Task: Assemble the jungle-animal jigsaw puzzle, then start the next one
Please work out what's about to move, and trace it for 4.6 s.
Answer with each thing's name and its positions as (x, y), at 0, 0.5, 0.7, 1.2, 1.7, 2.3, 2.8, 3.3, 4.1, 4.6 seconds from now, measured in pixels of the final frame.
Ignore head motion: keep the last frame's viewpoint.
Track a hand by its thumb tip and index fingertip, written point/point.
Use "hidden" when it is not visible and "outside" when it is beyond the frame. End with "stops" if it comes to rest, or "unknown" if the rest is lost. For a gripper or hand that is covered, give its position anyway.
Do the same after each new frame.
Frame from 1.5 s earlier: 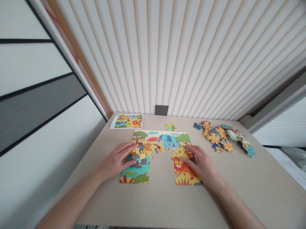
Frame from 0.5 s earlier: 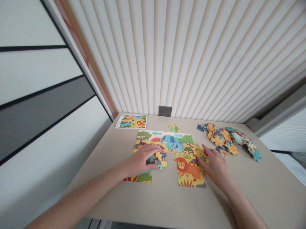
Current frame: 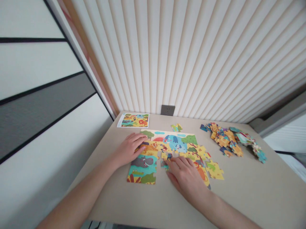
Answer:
left hand: (144, 147)/(148, 139) (143, 146)/(148, 141) (147, 153)/(153, 145) (152, 161)/(161, 156) (154, 162)/(162, 159) (137, 143)/(141, 138) stops
right hand: (171, 172)/(166, 163) (172, 168)/(169, 165) (171, 167)/(167, 163) (168, 167)/(163, 165) (170, 168)/(164, 165) (169, 173)/(164, 170) (199, 149)/(195, 147) (206, 147)/(203, 145) (203, 148)/(201, 147) (186, 136)/(186, 135)

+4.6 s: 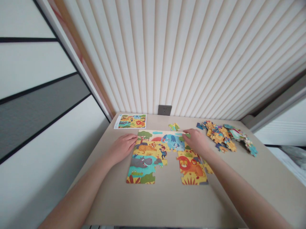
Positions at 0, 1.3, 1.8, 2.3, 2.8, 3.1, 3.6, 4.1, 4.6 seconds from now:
green and yellow jigsaw piece: (174, 127) hidden (153, 164) (161, 174) stops
left hand: (136, 142)/(140, 140) (136, 142)/(140, 139) (135, 142)/(140, 139) (138, 148)/(144, 142) (156, 192)/(163, 178) (159, 192)/(165, 178) (159, 192)/(165, 178) (153, 199)/(161, 183) (155, 197)/(165, 179)
right hand: (184, 135)/(183, 133) (175, 171)/(174, 175) (154, 172)/(154, 158) (171, 182)/(162, 161) (171, 192)/(164, 181) (170, 192)/(164, 182) (170, 191)/(163, 182) (170, 192)/(163, 182) (167, 190)/(161, 178)

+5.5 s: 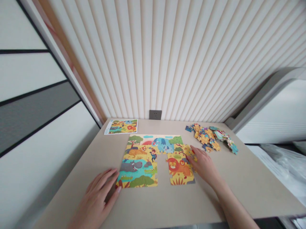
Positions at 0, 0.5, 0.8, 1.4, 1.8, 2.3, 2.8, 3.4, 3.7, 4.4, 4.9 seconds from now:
yellow jigsaw piece with small grass tufts: (188, 152) (178, 159) (168, 165) (165, 165) (164, 163) (163, 159) stops
right hand: (189, 155)/(189, 147) (183, 165)/(182, 153) (169, 174)/(170, 160) (171, 172)/(166, 156) (169, 169)/(165, 155) (167, 164)/(164, 152) (166, 165)/(163, 153) (164, 170)/(159, 164) (163, 170)/(159, 164) (176, 171)/(170, 165) (199, 172)/(197, 158)

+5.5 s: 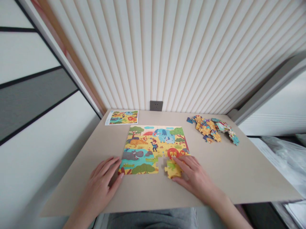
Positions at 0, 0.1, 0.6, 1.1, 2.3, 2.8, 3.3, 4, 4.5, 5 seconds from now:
yellow jigsaw piece with green plant: (173, 169) (165, 166) (162, 164) (162, 164) (164, 165) stops
jungle reference picture card: (122, 117) (122, 117) (122, 117) (122, 117) (122, 117) (124, 118) (134, 116) (140, 116) (142, 116) (145, 116)
left hand: (121, 174)/(121, 162) (120, 175)/(122, 161) (121, 175)/(122, 161) (121, 175)/(123, 161) (117, 142)/(119, 135) (118, 126)/(118, 123) (125, 126)/(127, 121) (128, 159)/(131, 145) (134, 126)/(135, 120) (135, 124)/(137, 118)
right hand: (176, 177)/(173, 158) (167, 175)/(164, 157) (166, 171)/(163, 159) (165, 171)/(163, 163) (189, 172)/(189, 158) (188, 171)/(187, 157) (187, 172)/(183, 162) (185, 169)/(180, 162) (187, 165)/(183, 155) (185, 168)/(182, 155)

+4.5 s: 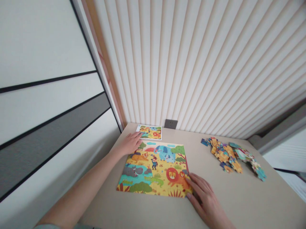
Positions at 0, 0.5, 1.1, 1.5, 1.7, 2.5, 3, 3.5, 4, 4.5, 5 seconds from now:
jungle-animal jigsaw puzzle: (157, 165) (157, 165) (156, 165) (154, 165) (155, 165) (156, 166) (156, 166) (156, 165) (154, 159) (152, 156) (152, 156)
jungle reference picture card: (149, 132) (152, 132) (151, 132) (151, 132) (151, 132) (150, 133) (189, 145) (195, 152) stops
left hand: (142, 141)/(143, 135) (142, 139)/(145, 133) (117, 192)/(121, 175) (115, 189)/(120, 174) (118, 191)/(121, 174) (127, 191)/(126, 176) (126, 190)/(126, 175) (126, 189)/(125, 175) (124, 182)/(123, 170) (122, 178)/(121, 167) (122, 177)/(121, 166)
right hand: (190, 194)/(186, 179) (188, 197)/(185, 180) (192, 203)/(189, 189) (192, 200)/(188, 188) (190, 171)/(185, 167) (161, 130)/(164, 129) (201, 143)/(202, 144) (191, 197)/(187, 184) (187, 188)/(182, 179) (184, 183)/(179, 176) (183, 182)/(179, 175)

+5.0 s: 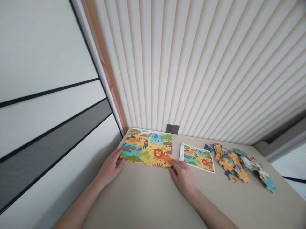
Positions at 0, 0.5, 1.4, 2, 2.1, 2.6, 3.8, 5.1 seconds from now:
jungle reference picture card: (197, 158) (197, 158) (195, 157) (190, 156) (190, 155) (192, 152) (178, 164) (153, 146)
left hand: (123, 159)/(123, 151) (123, 159)/(123, 151) (122, 159)/(122, 151) (125, 165)/(128, 156) (131, 174)/(135, 165) (145, 187)/(151, 178) (163, 179)/(169, 171) (146, 157)/(144, 158)
right hand: (172, 168)/(169, 163) (171, 168)/(169, 163) (187, 167)/(183, 161) (209, 168)/(209, 162) (209, 165)/(212, 159) (214, 159)/(217, 151) (198, 167)/(197, 163) (227, 168)/(229, 159)

